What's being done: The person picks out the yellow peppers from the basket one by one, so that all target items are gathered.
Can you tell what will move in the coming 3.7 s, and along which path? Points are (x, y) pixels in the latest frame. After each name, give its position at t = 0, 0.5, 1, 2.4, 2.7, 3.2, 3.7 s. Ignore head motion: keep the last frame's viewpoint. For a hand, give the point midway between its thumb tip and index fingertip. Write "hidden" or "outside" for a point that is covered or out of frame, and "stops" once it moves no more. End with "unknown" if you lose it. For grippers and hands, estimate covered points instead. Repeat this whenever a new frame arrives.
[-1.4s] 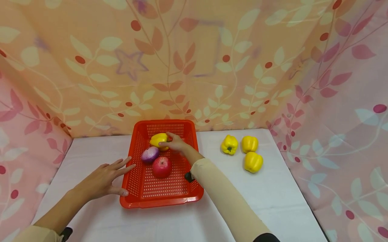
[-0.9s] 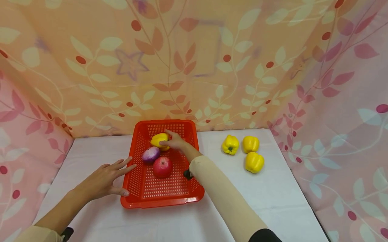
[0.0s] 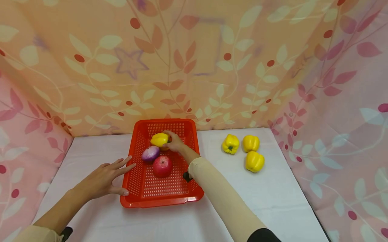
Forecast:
yellow bell pepper: (160, 140) (164, 136) (177, 137) (227, 154) (227, 161) (229, 162) (228, 164)
right hand: (162, 139) (165, 134) (181, 136) (232, 153) (232, 158) stops

